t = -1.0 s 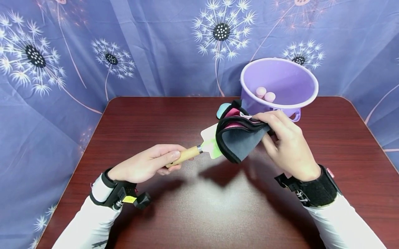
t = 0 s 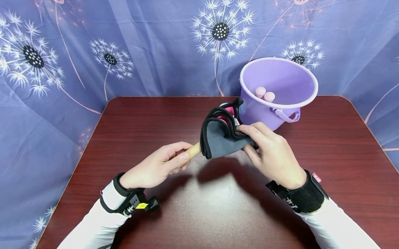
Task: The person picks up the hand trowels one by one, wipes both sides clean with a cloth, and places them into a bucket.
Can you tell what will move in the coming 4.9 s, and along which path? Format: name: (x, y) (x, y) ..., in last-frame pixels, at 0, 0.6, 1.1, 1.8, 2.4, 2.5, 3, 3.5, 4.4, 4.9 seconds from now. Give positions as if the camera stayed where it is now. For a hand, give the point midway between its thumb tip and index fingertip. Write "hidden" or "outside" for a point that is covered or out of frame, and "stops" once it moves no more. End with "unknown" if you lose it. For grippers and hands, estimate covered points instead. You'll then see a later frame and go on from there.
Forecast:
green trowel with wooden handle: (198, 148) (203, 146) (209, 145) (212, 148) (213, 150) (213, 150) (212, 150) (197, 151) (202, 134) (205, 138)
folded gray and pink cloth: (224, 133) (219, 136) (228, 131) (252, 113) (258, 107) (256, 106) (236, 122) (222, 132) (220, 138) (235, 129)
left hand: (194, 156) (200, 159) (204, 161) (203, 164) (204, 166) (203, 166) (202, 165) (197, 158) (199, 153) (198, 153)
right hand: (244, 135) (232, 148) (235, 145) (256, 127) (264, 121) (265, 120) (260, 122) (244, 136) (228, 151) (238, 141)

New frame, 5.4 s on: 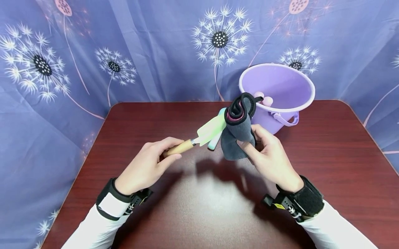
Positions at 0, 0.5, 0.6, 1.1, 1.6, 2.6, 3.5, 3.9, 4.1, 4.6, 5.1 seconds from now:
green trowel with wooden handle: (196, 141) (180, 154) (176, 152) (160, 126) (184, 94) (252, 84) (253, 99) stops
folded gray and pink cloth: (238, 127) (238, 127) (237, 127) (227, 134) (221, 143) (217, 153) (216, 155) (222, 147) (226, 142) (231, 134) (230, 134)
left hand: (187, 152) (167, 158) (163, 157) (146, 131) (168, 98) (248, 78) (254, 91) (232, 80) (220, 84) (211, 119) (215, 135)
right hand: (241, 139) (241, 137) (241, 138) (238, 145) (236, 152) (236, 159) (235, 161) (242, 153) (245, 150) (252, 143) (250, 143)

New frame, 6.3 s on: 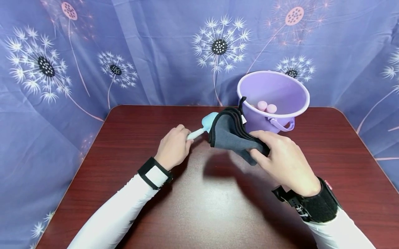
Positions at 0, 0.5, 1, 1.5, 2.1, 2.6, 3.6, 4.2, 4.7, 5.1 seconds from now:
blue trowel with white handle: (203, 130) (198, 123) (208, 135) (219, 137) (226, 135) (227, 131) (228, 135) (228, 136) (228, 136) (226, 133)
folded gray and pink cloth: (233, 134) (238, 120) (226, 131) (223, 137) (232, 132) (242, 122) (235, 133) (229, 136) (223, 144) (229, 143)
left hand: (193, 138) (184, 131) (196, 140) (201, 145) (202, 144) (198, 140) (204, 145) (204, 145) (201, 143) (201, 143)
right hand: (252, 143) (260, 132) (251, 136) (248, 140) (257, 134) (267, 129) (245, 145) (239, 150) (244, 149) (251, 144)

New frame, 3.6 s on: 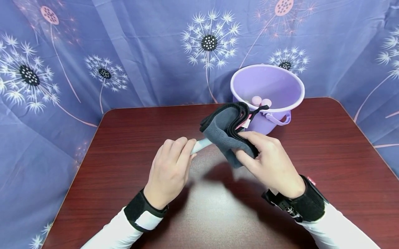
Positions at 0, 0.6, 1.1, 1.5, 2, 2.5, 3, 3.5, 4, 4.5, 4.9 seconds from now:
blue trowel with white handle: (212, 140) (212, 140) (213, 141) (210, 138) (206, 134) (203, 130) (202, 130) (203, 131) (204, 136) (204, 136) (207, 137)
folded gray and pink cloth: (228, 131) (222, 135) (216, 143) (223, 142) (231, 135) (237, 127) (233, 123) (230, 128) (222, 140) (221, 139) (225, 136)
left hand: (196, 147) (196, 147) (194, 145) (193, 144) (187, 140) (183, 138) (182, 137) (185, 140) (190, 144) stops
right hand: (239, 144) (233, 149) (238, 148) (245, 142) (255, 133) (260, 130) (257, 132) (246, 140) (233, 151) (230, 151) (232, 145)

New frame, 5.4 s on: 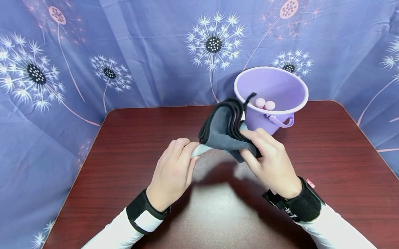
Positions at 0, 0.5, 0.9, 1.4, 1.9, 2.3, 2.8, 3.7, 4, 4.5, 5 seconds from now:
blue trowel with white handle: (215, 142) (217, 144) (216, 143) (212, 137) (208, 133) (207, 132) (206, 132) (211, 139) (211, 139) (211, 141) (212, 143)
folded gray and pink cloth: (226, 130) (226, 132) (233, 127) (240, 118) (244, 113) (240, 115) (229, 125) (223, 139) (223, 140) (217, 142) (223, 139)
left hand: (199, 148) (201, 151) (200, 149) (194, 145) (189, 141) (188, 140) (188, 140) (195, 145) (196, 146) (192, 145) (199, 148)
right hand: (244, 140) (250, 136) (257, 130) (265, 125) (268, 123) (262, 127) (250, 138) (236, 151) (234, 152) (240, 147) (248, 136)

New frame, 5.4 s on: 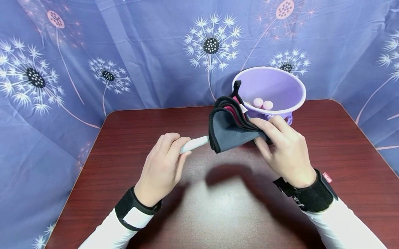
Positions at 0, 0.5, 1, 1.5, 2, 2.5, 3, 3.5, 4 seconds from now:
blue trowel with white handle: (208, 139) (202, 132) (194, 130) (209, 141) (213, 146) (211, 147) stops
folded gray and pink cloth: (233, 128) (246, 114) (253, 109) (246, 111) (233, 120) (220, 132) (213, 141) (218, 146) (228, 136)
left hand: (191, 145) (182, 139) (181, 141) (194, 155) (198, 161) (199, 164) stops
right hand: (258, 127) (271, 119) (271, 119) (265, 121) (251, 132) (241, 142) (237, 145) (246, 137) (255, 130)

